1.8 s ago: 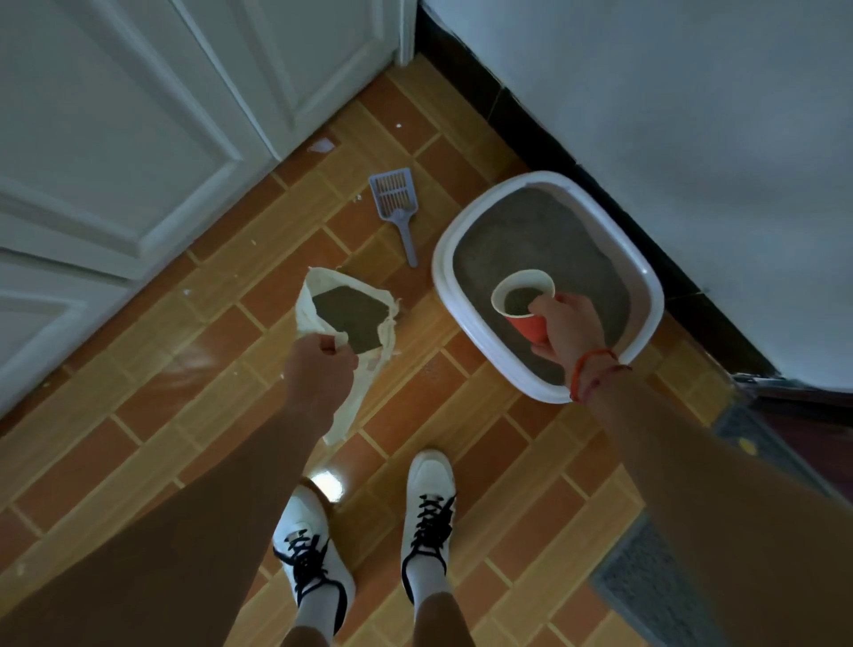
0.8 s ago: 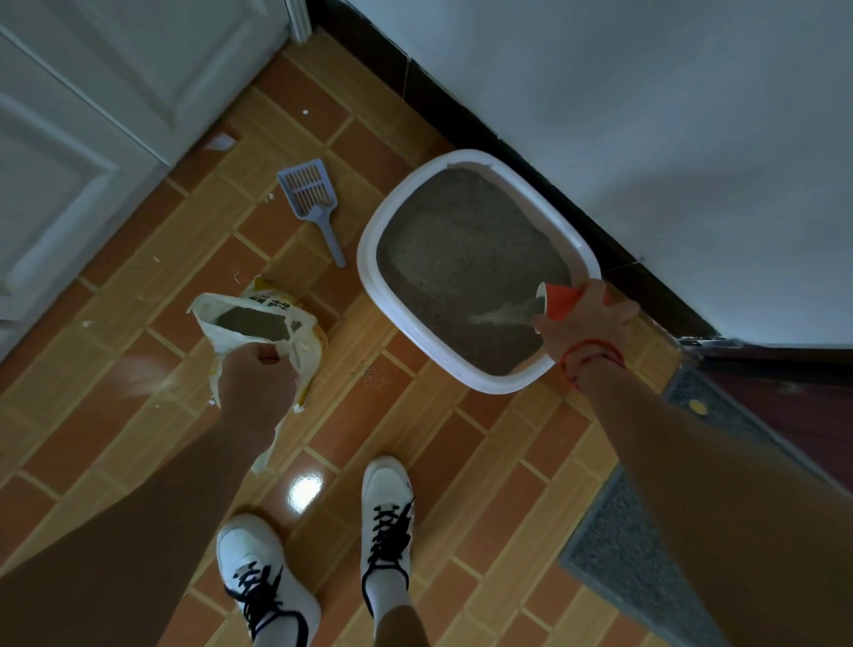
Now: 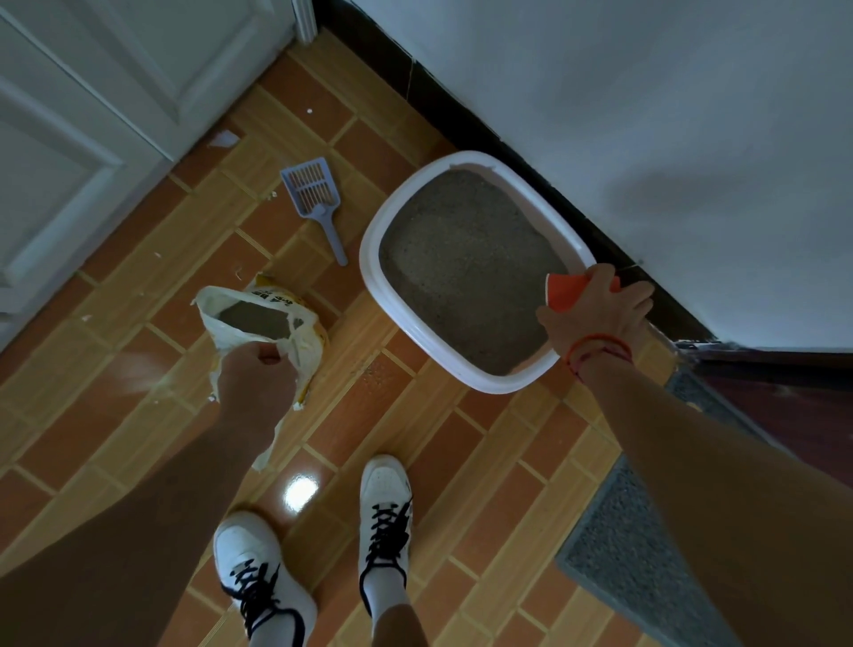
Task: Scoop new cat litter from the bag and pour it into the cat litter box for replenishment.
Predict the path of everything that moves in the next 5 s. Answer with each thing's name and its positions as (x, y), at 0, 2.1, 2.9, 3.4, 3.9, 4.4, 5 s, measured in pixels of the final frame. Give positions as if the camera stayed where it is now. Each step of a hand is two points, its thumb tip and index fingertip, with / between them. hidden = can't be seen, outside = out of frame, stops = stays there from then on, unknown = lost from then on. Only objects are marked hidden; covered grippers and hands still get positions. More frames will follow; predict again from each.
red paper cup: (568, 292) hidden hidden (215, 355) (196, 352) (305, 278) (514, 313)
white plastic bag of cat litter: (261, 340) (172, 376) (174, 372) (183, 384) (190, 392) (235, 365) (261, 336)
left hand: (284, 363)/(295, 362) (94, 361)/(105, 366) (103, 357)/(107, 366) (91, 373)/(94, 380) (119, 389)/(134, 402) (216, 374)/(228, 388) (277, 362)/(291, 366)

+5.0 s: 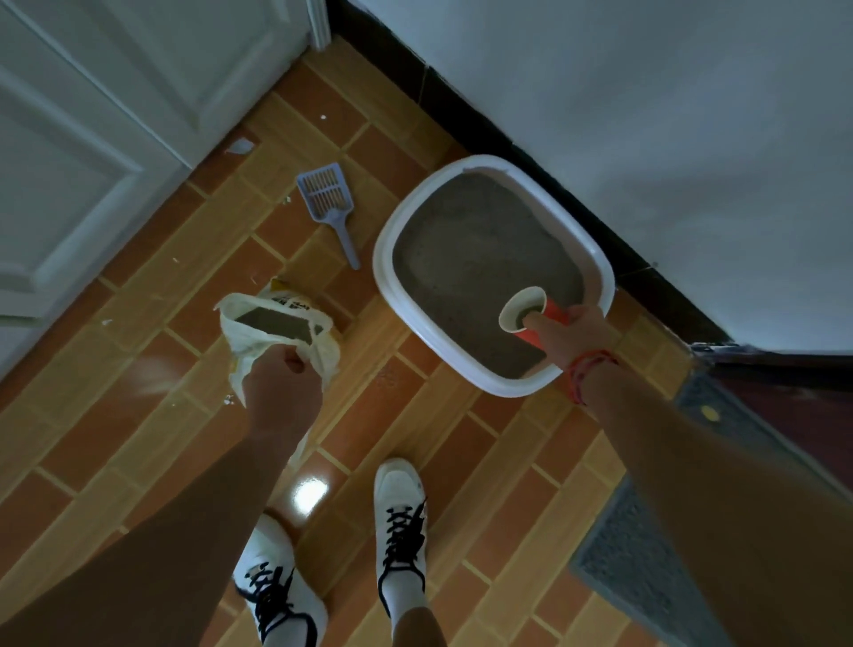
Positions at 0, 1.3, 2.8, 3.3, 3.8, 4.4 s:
red paper cup: (530, 316) (641, 287) (236, 330) (200, 388) (234, 360) (218, 361)
white plastic bag of cat litter: (280, 340) (303, 336) (216, 389) (201, 377) (197, 373) (200, 370)
left hand: (295, 366)/(309, 369) (327, 354)/(340, 368) (132, 408)/(146, 414) (119, 407)/(128, 409) (117, 399)/(116, 411) (122, 403)/(118, 418)
right hand: (523, 319)/(550, 315) (609, 304)/(667, 274) (244, 354)/(281, 297) (196, 401)/(242, 353) (219, 373)/(274, 314) (217, 358)/(252, 320)

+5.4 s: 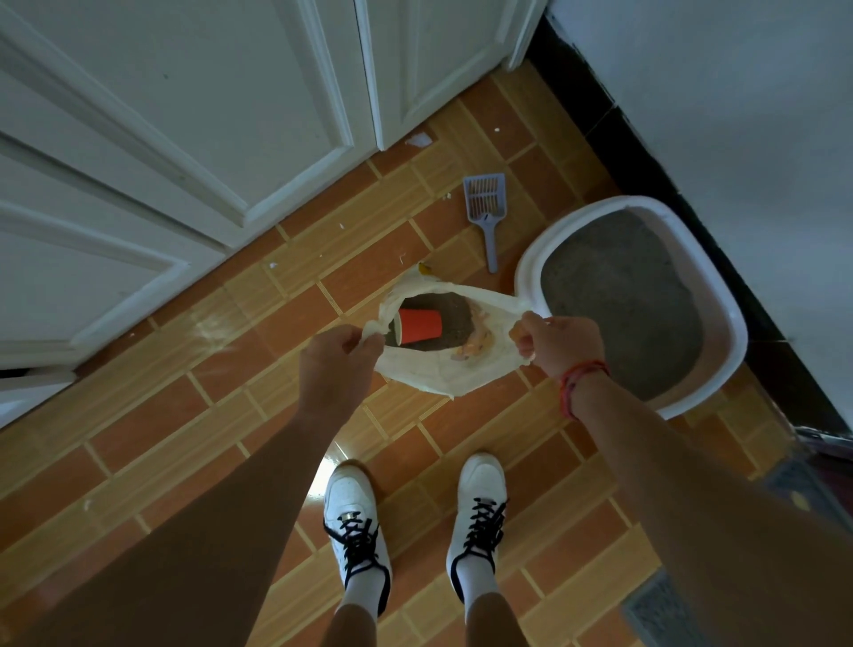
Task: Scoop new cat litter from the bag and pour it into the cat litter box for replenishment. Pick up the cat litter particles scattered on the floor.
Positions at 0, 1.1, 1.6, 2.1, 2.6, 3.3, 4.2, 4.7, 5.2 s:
white plastic bag of cat litter: (444, 336) (307, 368) (162, 384) (116, 378) (107, 372) (98, 381) stops
left hand: (377, 336)/(379, 356) (143, 399)/(167, 417) outside outside outside (252, 348)/(173, 229) unknown
right hand: (526, 316)/(520, 338) (334, 311)/(328, 355) (117, 328)/(122, 358) (53, 351)/(60, 364) (90, 324)/(141, 302) (556, 263)/(556, 244) unknown

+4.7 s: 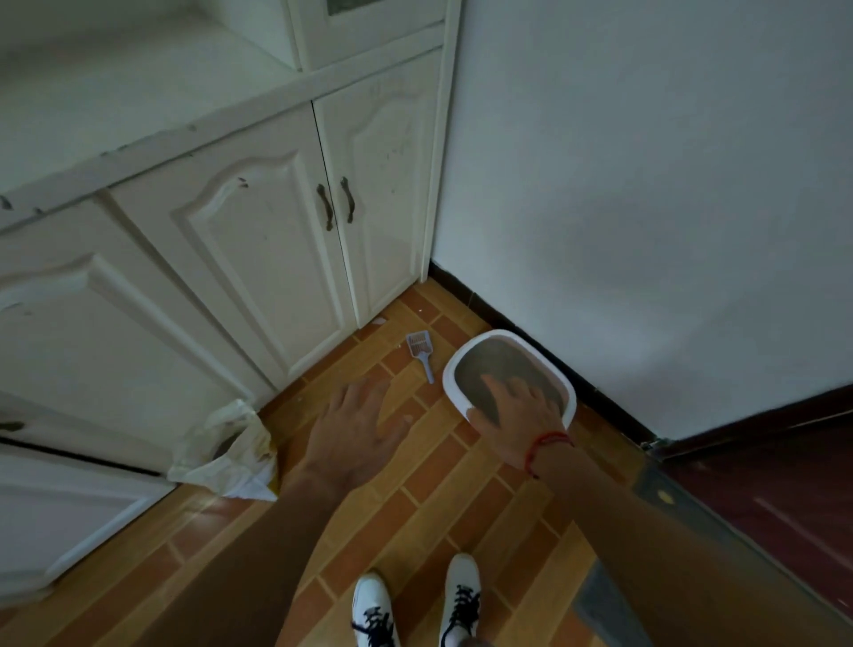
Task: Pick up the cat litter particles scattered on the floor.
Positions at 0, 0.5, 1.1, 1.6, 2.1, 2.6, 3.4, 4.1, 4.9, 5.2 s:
left hand: (409, 415)/(385, 381) (412, 443)/(391, 422) (418, 454)/(410, 435) (418, 440)/(418, 431) (404, 438)/(419, 439) (403, 438)/(417, 439) (408, 446)/(420, 445) stops
right hand: (472, 406)/(485, 371) (459, 447)/(465, 425) (446, 451)/(449, 441) (445, 455)/(445, 448) (442, 456)/(442, 456) (441, 455)/(441, 457) (429, 449)/(429, 450) (432, 442)/(432, 444) (429, 450)/(427, 450) (455, 444)/(454, 441)

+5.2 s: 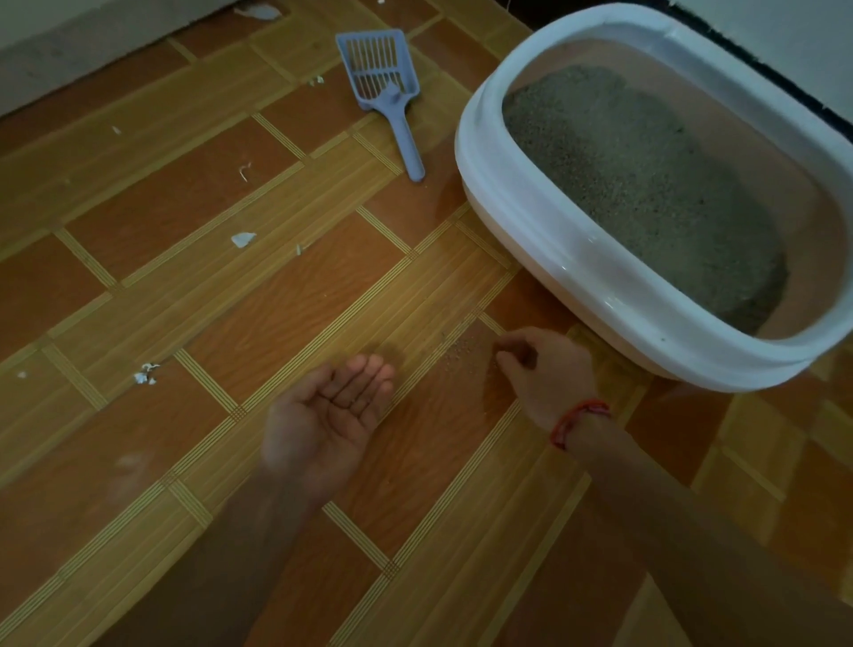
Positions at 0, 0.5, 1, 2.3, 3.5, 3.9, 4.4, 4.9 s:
right hand: (501, 347)/(494, 340) (487, 339)/(483, 346) (485, 340)/(482, 349) (444, 343)/(445, 353) (457, 358)/(456, 362) (452, 352)/(452, 361) (387, 385)/(377, 383) (459, 364)/(452, 364)

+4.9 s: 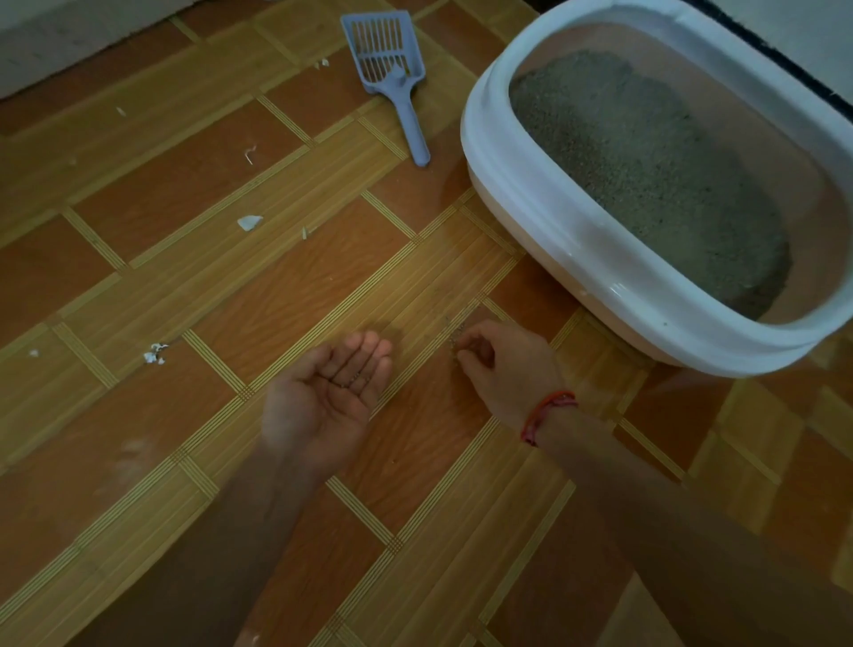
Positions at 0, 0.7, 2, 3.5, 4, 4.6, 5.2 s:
left hand: (341, 343)/(375, 338) (351, 346)/(385, 342) (351, 342)/(384, 340) (343, 341)/(375, 337) (343, 342)/(375, 336) (370, 340)/(400, 338) (351, 337)/(384, 335)
right hand: (462, 347)/(456, 347) (453, 342)/(453, 348) (448, 320)/(444, 326) (436, 328)/(432, 331) (427, 326)/(426, 338) (381, 354)/(380, 353) (443, 280)/(437, 291)

